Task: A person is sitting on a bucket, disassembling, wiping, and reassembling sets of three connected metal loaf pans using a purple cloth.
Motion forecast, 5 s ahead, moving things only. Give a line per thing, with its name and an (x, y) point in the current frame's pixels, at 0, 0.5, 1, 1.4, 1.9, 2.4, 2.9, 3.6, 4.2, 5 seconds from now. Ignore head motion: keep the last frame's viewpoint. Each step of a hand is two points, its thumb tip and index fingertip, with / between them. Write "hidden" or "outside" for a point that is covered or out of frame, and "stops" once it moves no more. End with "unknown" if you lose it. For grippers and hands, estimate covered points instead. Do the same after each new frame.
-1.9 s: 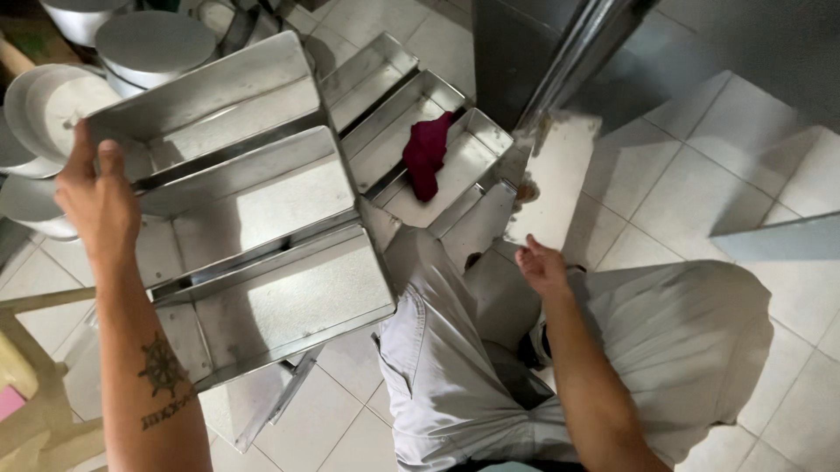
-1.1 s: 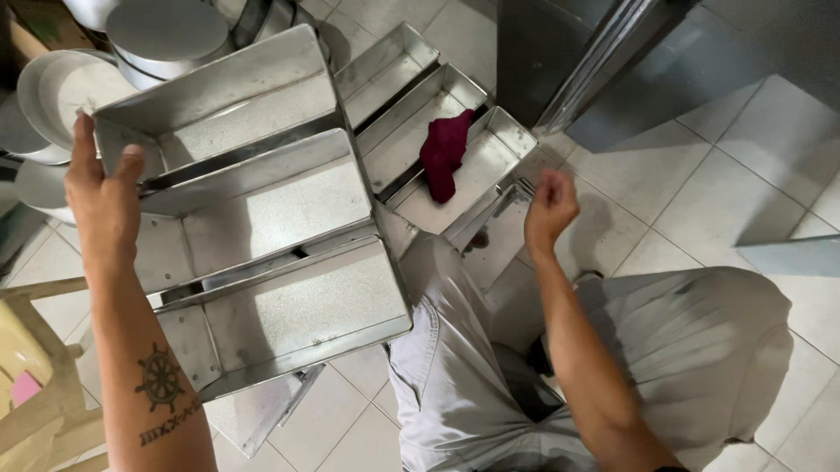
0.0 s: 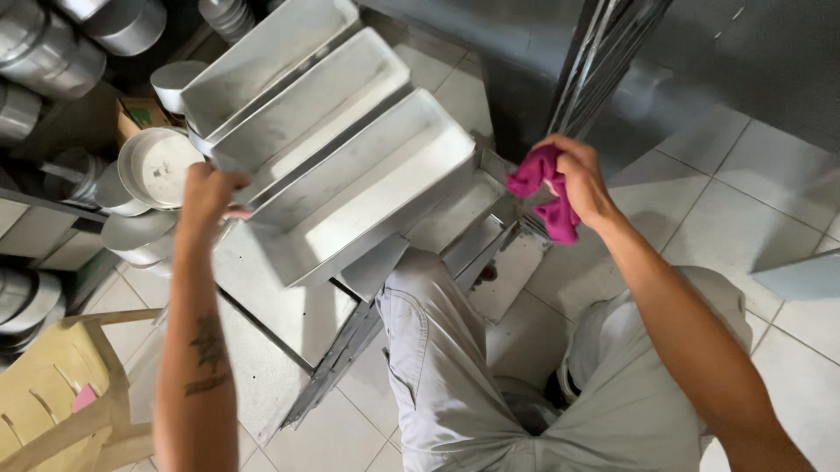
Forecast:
triple metal loaf pan set: (315, 131) (431, 90) (428, 141) (411, 149) stops
purple cloth: (545, 190) (532, 209) (499, 230) (516, 234) (471, 255) (467, 249) (546, 285) (575, 336) (522, 319) (408, 389)
flat metal pan lid: (282, 295) (282, 295) (282, 295) (282, 295) (282, 295) (343, 239) (409, 284) (588, 235) (503, 270) (494, 241)
flat metal pan lid: (256, 361) (256, 361) (256, 361) (256, 361) (256, 361) (256, 361) (256, 361) (256, 361) (256, 361) (306, 303)
left hand: (249, 186)/(244, 181) (381, 157)/(374, 155) (369, 181)/(365, 176) (293, 221)/(295, 205) (273, 217)/(252, 204) (257, 211)/(271, 222) (255, 210)/(265, 215) (258, 225)/(259, 219) (226, 237)/(218, 224) (201, 257)/(225, 271)
right hand: (552, 167)/(532, 164) (537, 157)/(560, 144) (492, 199)/(527, 181) (492, 200)/(515, 203) (413, 239)/(419, 242) (402, 268)/(425, 262) (492, 310)/(511, 295) (562, 301)/(568, 308) (521, 295)/(519, 301) (353, 351)/(378, 375)

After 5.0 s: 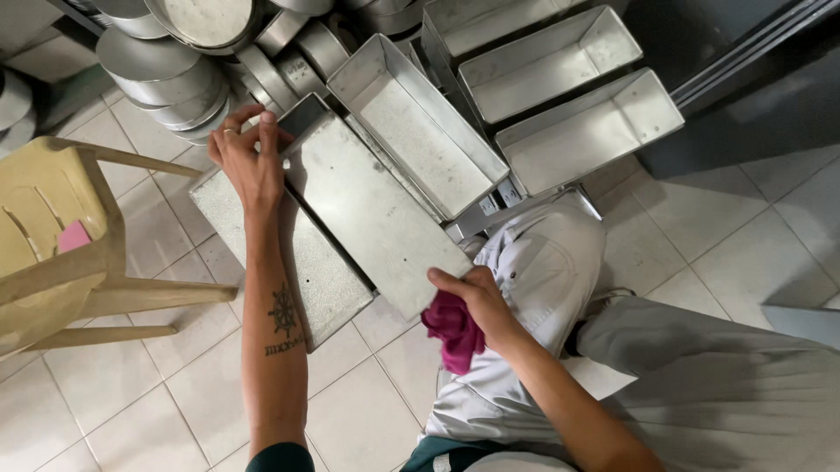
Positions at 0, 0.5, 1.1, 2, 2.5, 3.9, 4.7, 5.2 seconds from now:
triple metal loaf pan set: (361, 197) (361, 197) (361, 197) (361, 197) (361, 197) (361, 197) (361, 193) (314, 142)
purple cloth: (453, 330) (594, 457) (589, 315) (630, 175) (567, 118) (567, 118) (567, 118) (568, 109)
flat metal pan lid: (374, 212) (491, 336) (664, 225) hidden hidden hidden hidden hidden
flat metal pan lid: (289, 256) (289, 256) (289, 256) (289, 256) (300, 271) (669, 260) (593, 232) (593, 232)
left hand: (271, 120)/(289, 147) (267, 123)/(289, 130) (274, 131)/(284, 141) (273, 121)/(285, 129) (253, 156)/(244, 161) (265, 174)/(249, 158) (290, 148)/(257, 156) (223, 91)/(196, 107)
right hand: (430, 283)/(454, 316) (564, 414)/(601, 436) (622, 282)/(621, 297) (664, 148)/(659, 138) (373, 325)/(375, 304) (693, 369)/(682, 352) (659, 187)/(660, 182) (568, 133)/(574, 126)

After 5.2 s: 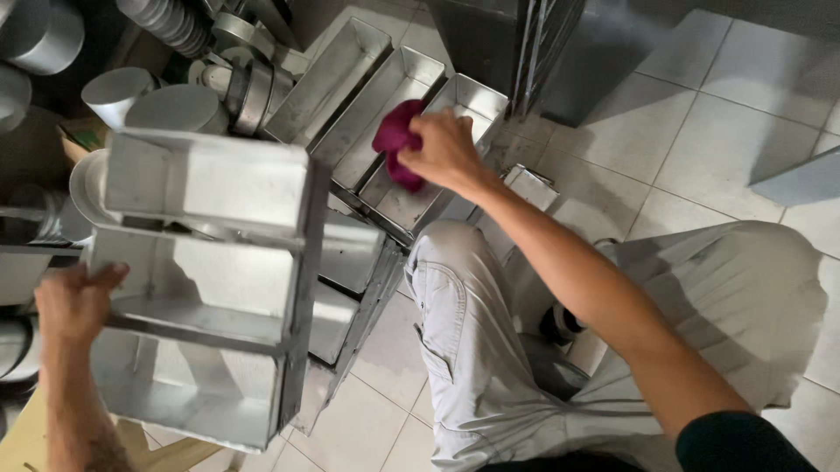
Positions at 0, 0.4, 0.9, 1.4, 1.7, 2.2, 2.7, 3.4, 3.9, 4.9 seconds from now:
triple metal loaf pan set: (197, 282) (270, 87) (342, 80) (340, 74) (344, 70) (351, 67) (357, 72) (354, 58) (359, 60) (343, 31)
purple cloth: (400, 142) (546, 107) (568, 135) (484, 203) (470, 192) (475, 188) (471, 195) (464, 188) (466, 192) (472, 152)
left hand: (125, 275)/(114, 296) (209, 160)/(193, 166) (319, 155)/(313, 165) (316, 151)/(294, 158) (321, 149)/(294, 154) (323, 147)/(295, 155) (317, 152)/(294, 158) (306, 132)/(293, 139) (308, 134)/(292, 141) (319, 86)/(306, 110)
right hand: (408, 161)/(411, 153) (566, 105)/(535, 81) (563, 132)/(557, 115) (455, 160)/(486, 152) (448, 155)/(478, 140) (454, 148)/(485, 140) (454, 154)/(484, 143) (452, 139)/(484, 134) (453, 142)/(479, 142) (461, 88)/(478, 89)

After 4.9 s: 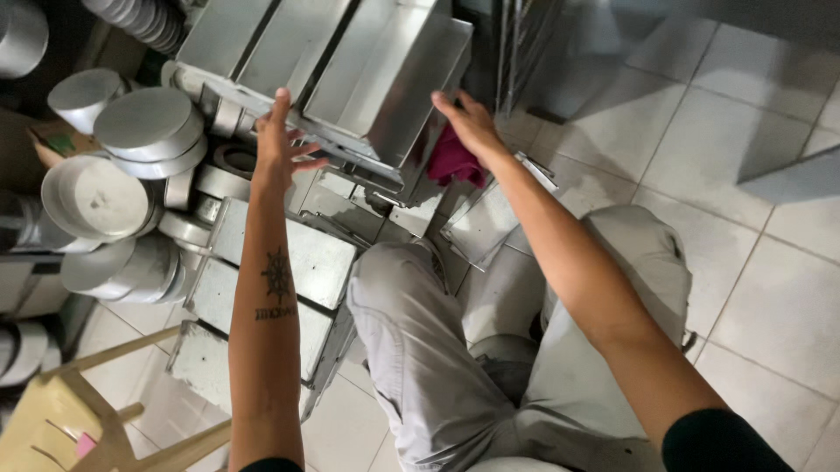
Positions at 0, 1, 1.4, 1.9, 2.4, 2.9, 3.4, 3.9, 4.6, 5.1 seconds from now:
triple metal loaf pan set: (299, 46) (321, 53) (262, 153) stops
purple cloth: (453, 157) (485, 165) (450, 207) (401, 90) (413, 100) stops
flat metal pan lid: (285, 253) (285, 253) (285, 253) (285, 253) (287, 238) (290, 240) (298, 242) (305, 241) (317, 251) (319, 255)
left hand: (284, 98)/(277, 119) (311, 107)/(301, 122) (281, 275)/(272, 260) (249, 250)/(225, 237) (227, 243)/(215, 234) (229, 248)/(219, 235) (220, 249)/(227, 243) (235, 243)/(233, 241) (230, 248)/(239, 238) (215, 256)/(235, 237)
right hand: (434, 98)/(457, 94) (485, 129)/(477, 120) (434, 209)/(410, 198) (369, 136)/(352, 112) (343, 261)/(360, 244) (339, 265)/(352, 244) (350, 268)/(365, 252) (351, 274)/(372, 251) (360, 290)/(388, 268) (365, 290)/(393, 266)

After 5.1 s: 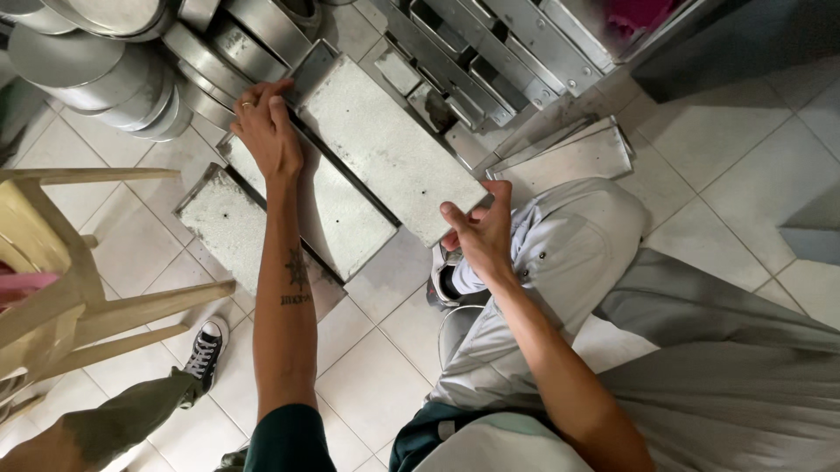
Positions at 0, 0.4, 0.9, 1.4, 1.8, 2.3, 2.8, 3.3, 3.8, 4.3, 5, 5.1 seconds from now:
flat metal pan lid: (391, 149) (474, 237) (781, 171) (568, 124) (564, 112) stops
flat metal pan lid: (310, 201) (310, 201) (310, 201) (310, 201) (310, 201) (329, 202) (369, 248) (409, 281) (443, 309) (748, 181) (614, 148) (614, 148)
left hand: (273, 105)/(294, 89) (270, 101)/(290, 83) (277, 100)/(288, 86) (277, 100)/(281, 85) (241, 132)/(235, 113) (226, 139)/(256, 147) (218, 144)/(251, 138) (246, 137)/(252, 132) (238, 157)/(252, 125) (233, 156)/(240, 133) (229, 189)/(193, 180) (227, 187)/(195, 180)
right hand: (446, 211)/(478, 194) (538, 300)/(569, 275) (733, 297)/(790, 291) (570, 196)/(577, 197) (467, 231)/(459, 220) (383, 241)/(397, 249) (439, 296)/(446, 296) (478, 325)/(481, 318) (522, 357)/(537, 354) (678, 270)/(697, 252) (611, 178)/(609, 169) (544, 207)/(536, 201)

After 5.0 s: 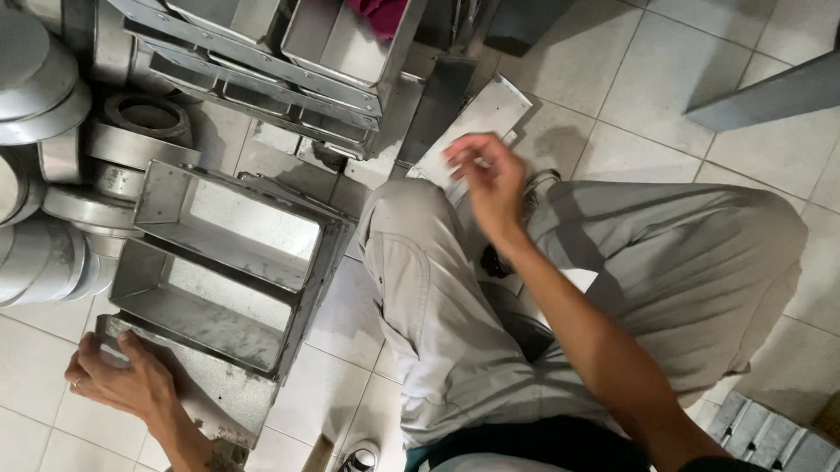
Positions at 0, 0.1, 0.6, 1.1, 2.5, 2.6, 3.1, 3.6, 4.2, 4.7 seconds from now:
triple metal loaf pan set: (203, 308) (203, 308) (218, 300) (166, 336) (369, 106) (372, 104) (356, 105) (273, 141) (311, 142) (334, 31)
flat metal pan lid: (190, 380) (190, 380) (220, 381) (203, 437) (420, 236) (427, 231) (543, 193) (643, 93) hidden hidden
left hand: (122, 338)/(89, 343) (119, 336)/(92, 341) (115, 340)/(112, 350) (30, 448)/(33, 450) (264, 277)/(236, 209) (272, 275)/(237, 209) (262, 264)/(230, 216) (219, 305)/(204, 262) (244, 307)/(217, 264) (185, 228)/(181, 153)
right hand: (459, 172)/(450, 167) (390, 236)/(380, 234) (291, 338)/(313, 301) (323, 361)/(344, 293) (515, 213)/(545, 183) (523, 206)/(549, 183) (644, 160)/(677, 120) (730, 159)/(765, 140) (476, 185)/(474, 190) (509, 162)/(515, 72)

